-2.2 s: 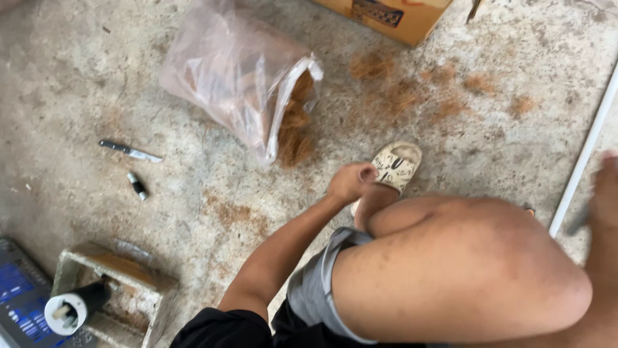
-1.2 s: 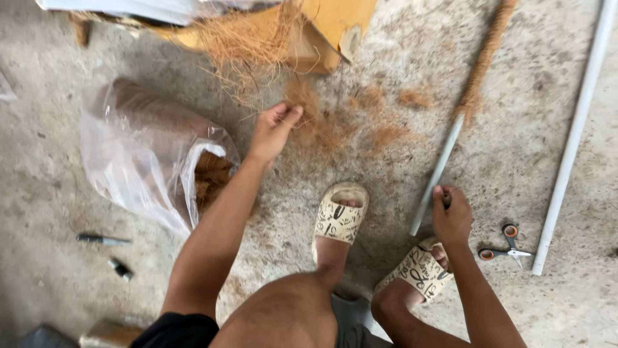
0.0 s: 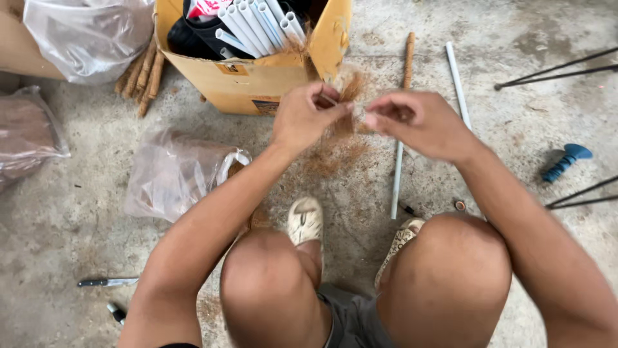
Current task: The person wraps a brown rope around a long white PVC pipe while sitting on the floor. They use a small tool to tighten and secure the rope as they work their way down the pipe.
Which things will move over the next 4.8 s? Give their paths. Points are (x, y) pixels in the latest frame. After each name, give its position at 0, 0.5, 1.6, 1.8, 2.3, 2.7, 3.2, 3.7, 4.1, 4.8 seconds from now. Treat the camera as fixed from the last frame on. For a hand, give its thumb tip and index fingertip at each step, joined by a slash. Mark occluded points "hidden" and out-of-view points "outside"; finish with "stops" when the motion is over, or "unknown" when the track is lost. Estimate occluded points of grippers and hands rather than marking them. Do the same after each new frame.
tuft of brown coconut fiber: (348, 104) (396, 42) (380, 41) (380, 35) (373, 37) (377, 40) (305, 24) (301, 17) (372, 35) (385, 62)
left hand: (347, 105)/(339, 102) (383, 47)/(371, 28) (374, 45)/(373, 46) (366, 31)/(369, 35) (364, 22)/(373, 29) (369, 34)/(373, 39) outside outside (358, 31)/(369, 25) (373, 53)/(385, 7)
right hand: (372, 121)/(371, 114) (399, 53)/(384, 61) (386, 45)/(385, 60) (397, 32)/(390, 44) (391, 44)/(386, 54) (383, 55)/(381, 59) (387, 98)/(392, 112) (367, 119)/(362, 98) (385, 38)/(373, 43) (391, 54)/(376, 58)

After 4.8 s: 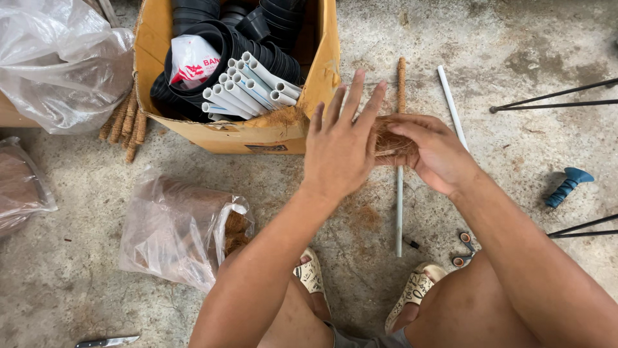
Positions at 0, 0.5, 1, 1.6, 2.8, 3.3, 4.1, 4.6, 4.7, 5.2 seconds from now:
tuft of brown coconut fiber: (388, 138) (386, 134) (377, 133) (382, 139) (372, 121) (401, 138) (395, 131) (390, 141) (385, 151) (402, 158)
left hand: (374, 125)/(383, 82) (409, 143)/(365, 81) (360, 112)/(363, 121) (370, 124)/(381, 114) (361, 113)/(371, 89) (384, 145)/(404, 108) (377, 122)/(375, 108) (381, 115)/(369, 118) (396, 140)/(389, 110) (383, 148)/(407, 118)
right hand: (393, 124)/(376, 125) (392, 126)/(380, 124) (392, 125)/(378, 120) (389, 133)/(381, 121) (403, 123)/(412, 80) (399, 132)/(384, 127) (394, 130)/(386, 115) (383, 144)/(376, 132) (378, 157)/(370, 147) (406, 137)/(391, 133)

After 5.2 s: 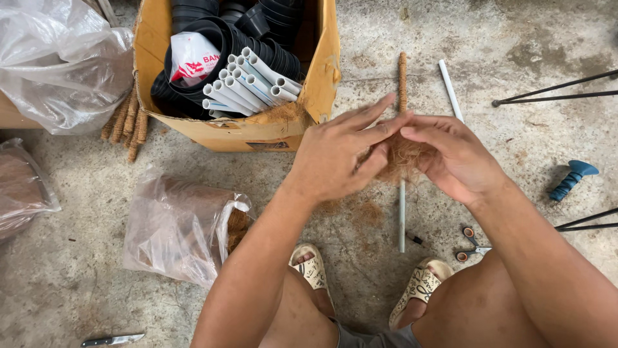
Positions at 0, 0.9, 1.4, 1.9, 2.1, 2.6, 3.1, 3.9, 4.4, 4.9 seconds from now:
tuft of brown coconut fiber: (402, 155) (390, 144) (386, 129) (381, 101) (386, 110) (383, 117) (395, 121) (408, 124) (383, 134) (378, 150)
left hand: (383, 145)/(406, 115) (383, 131)/(386, 120) (372, 124)/(377, 120) (361, 108)/(363, 104) (377, 118)/(374, 110) (372, 113)/(377, 105) (382, 118)/(382, 99) (416, 164)/(408, 94) (384, 120)/(392, 120) (383, 135)/(398, 122)
right hand: (406, 134)/(390, 130) (383, 147)/(383, 137) (396, 133)/(390, 126) (407, 117)/(406, 113) (403, 123)/(401, 117) (407, 124)/(405, 119) (393, 134)/(381, 125) (400, 121)/(396, 131) (382, 150)/(377, 148) (372, 166)/(366, 165)

